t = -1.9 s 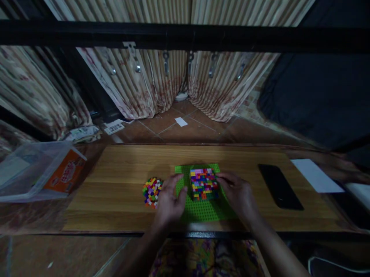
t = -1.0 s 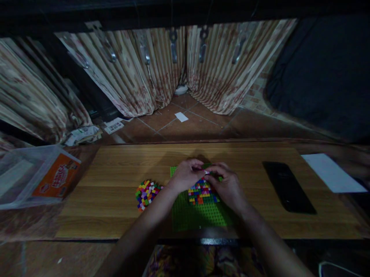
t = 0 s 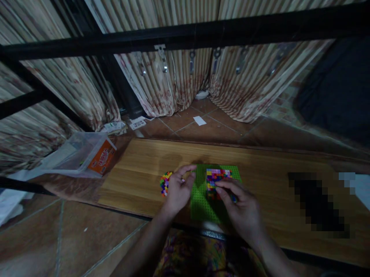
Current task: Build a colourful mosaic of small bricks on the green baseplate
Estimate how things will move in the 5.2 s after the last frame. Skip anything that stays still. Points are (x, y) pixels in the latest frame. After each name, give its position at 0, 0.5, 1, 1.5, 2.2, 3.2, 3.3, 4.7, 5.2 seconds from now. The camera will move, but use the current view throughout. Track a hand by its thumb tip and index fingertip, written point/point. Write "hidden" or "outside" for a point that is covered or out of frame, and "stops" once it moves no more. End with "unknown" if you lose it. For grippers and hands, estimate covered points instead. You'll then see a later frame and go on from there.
small white brick: hidden hidden (198, 187) (228, 175) (227, 172) hidden hidden hidden hidden
left hand: (194, 173)/(197, 167) (161, 185)/(163, 182) (179, 184)/(180, 180) (215, 168)/(217, 162) (223, 175)/(227, 170) (225, 176)/(226, 171) (222, 171)/(222, 166) (173, 208)/(168, 190) (183, 197)/(176, 171)
right hand: (219, 190)/(214, 187) (187, 184)/(181, 183) (202, 188)/(197, 191) (231, 177)/(226, 175) (229, 178)/(228, 168) (240, 181)/(241, 171) (240, 184)/(239, 175) (200, 190)/(192, 184) (184, 183)/(178, 185)

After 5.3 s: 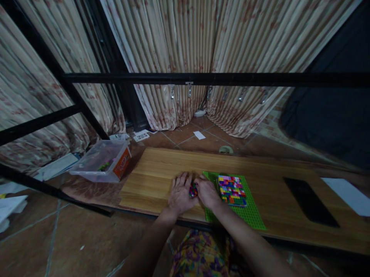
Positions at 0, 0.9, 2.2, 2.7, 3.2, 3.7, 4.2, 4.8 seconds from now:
small purple brick: hidden (247, 182) (240, 177) (239, 178) (240, 179) hidden hidden hidden
left hand: (198, 197)/(193, 175) (197, 192)/(194, 177) (236, 179)/(240, 178) (234, 178)/(240, 179) (235, 179)/(240, 179) (189, 204)/(189, 195) (187, 203)/(187, 193) (195, 195)/(192, 187)
right hand: (198, 184)/(193, 188) (250, 184)/(244, 184) (244, 181)/(240, 173) (243, 181)/(238, 173) (244, 183)/(240, 175) (206, 190)/(200, 187) (195, 187)/(194, 187) (203, 188)/(199, 185)

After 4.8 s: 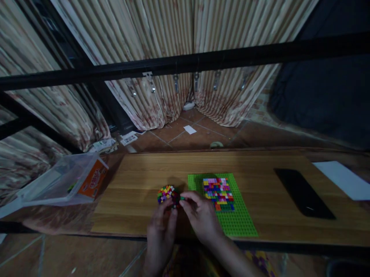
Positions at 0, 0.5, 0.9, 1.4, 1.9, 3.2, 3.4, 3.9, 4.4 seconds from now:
small green brick: (182, 199) (213, 203) (226, 185) (224, 185) (224, 185) (225, 182) hidden hidden hidden
left hand: (175, 211)/(172, 200) (210, 206)/(207, 202) (203, 199)/(200, 197) (204, 200)/(202, 199) (204, 201)/(202, 200) (206, 202)/(203, 200) (199, 206)/(197, 203) (182, 210)/(184, 206) (180, 207)/(183, 199)
right hand: (183, 201)/(179, 198) (218, 206)/(212, 198) (230, 189)/(224, 185) (227, 187)/(223, 185) (226, 185)/(223, 185) (226, 183)/(225, 179) (229, 185)/(229, 183) (244, 213)/(239, 209) (278, 218)/(271, 212)

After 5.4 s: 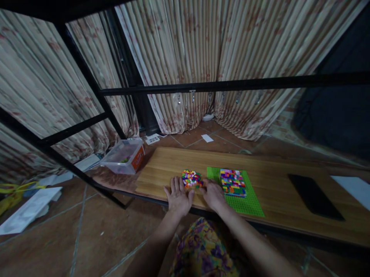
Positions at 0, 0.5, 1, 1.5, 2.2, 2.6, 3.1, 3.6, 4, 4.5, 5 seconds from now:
left hand: (191, 191)/(180, 180) (191, 190)/(182, 179) (218, 177)/(217, 167) (231, 169)/(235, 169) (237, 172)/(239, 171) (238, 173)/(239, 174) (239, 173)/(239, 173) (228, 165)/(231, 163) (193, 173)/(193, 174) (187, 179)/(187, 179) (198, 176)/(199, 176)
right hand: (202, 188)/(202, 182) (205, 185)/(200, 181) (247, 175)/(244, 175) (240, 174)/(239, 170) (241, 172)/(242, 171) (241, 172)/(242, 170) (241, 173)/(240, 171) (255, 171)/(253, 171) (214, 184)/(209, 183) (201, 183)/(198, 185) (232, 183)/(229, 181)

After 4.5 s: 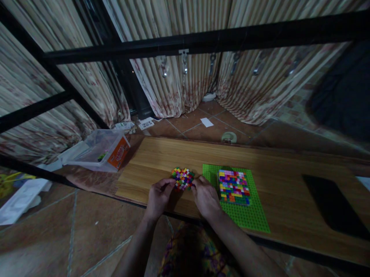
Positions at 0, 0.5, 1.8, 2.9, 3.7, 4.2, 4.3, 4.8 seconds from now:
small dark brick: hidden (231, 188) (249, 178) hidden hidden hidden hidden hidden
left hand: (175, 184)/(177, 182) (189, 181)/(191, 180) (217, 178)/(219, 179) (210, 186)/(209, 178) (171, 191)/(173, 183) (177, 193)/(176, 183) (177, 193)/(176, 183) (204, 215)/(205, 204)
right hand: (194, 186)/(190, 187) (233, 192)/(229, 189) (250, 175)/(248, 175) (259, 175)/(256, 175) (186, 189)/(187, 189) (190, 192)/(184, 190) (194, 196)/(188, 195) (215, 214)/(207, 214)

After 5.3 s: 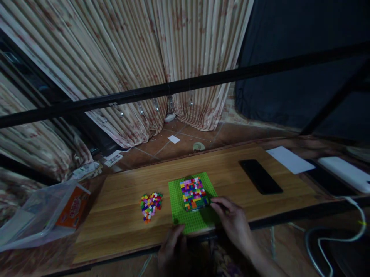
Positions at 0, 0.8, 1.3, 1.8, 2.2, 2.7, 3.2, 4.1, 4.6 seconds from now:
small dark green brick: hidden hidden hidden hidden hidden hidden hidden (192, 200) (203, 192)
left hand: (182, 237)/(184, 227) (190, 193)/(193, 184) (197, 195)/(200, 184) (197, 196)/(201, 185) (196, 197)/(200, 184) (170, 198)/(172, 188) (160, 200)/(165, 197) (192, 199)/(195, 202) (192, 196)/(194, 198)
right hand: (213, 204)/(210, 203) (201, 185)/(197, 184) (203, 186)/(199, 181) (203, 186)/(199, 182) (208, 190)/(206, 186) (210, 196)/(210, 193) (211, 198)/(211, 195) (198, 208)/(191, 201) (205, 195)/(202, 192)

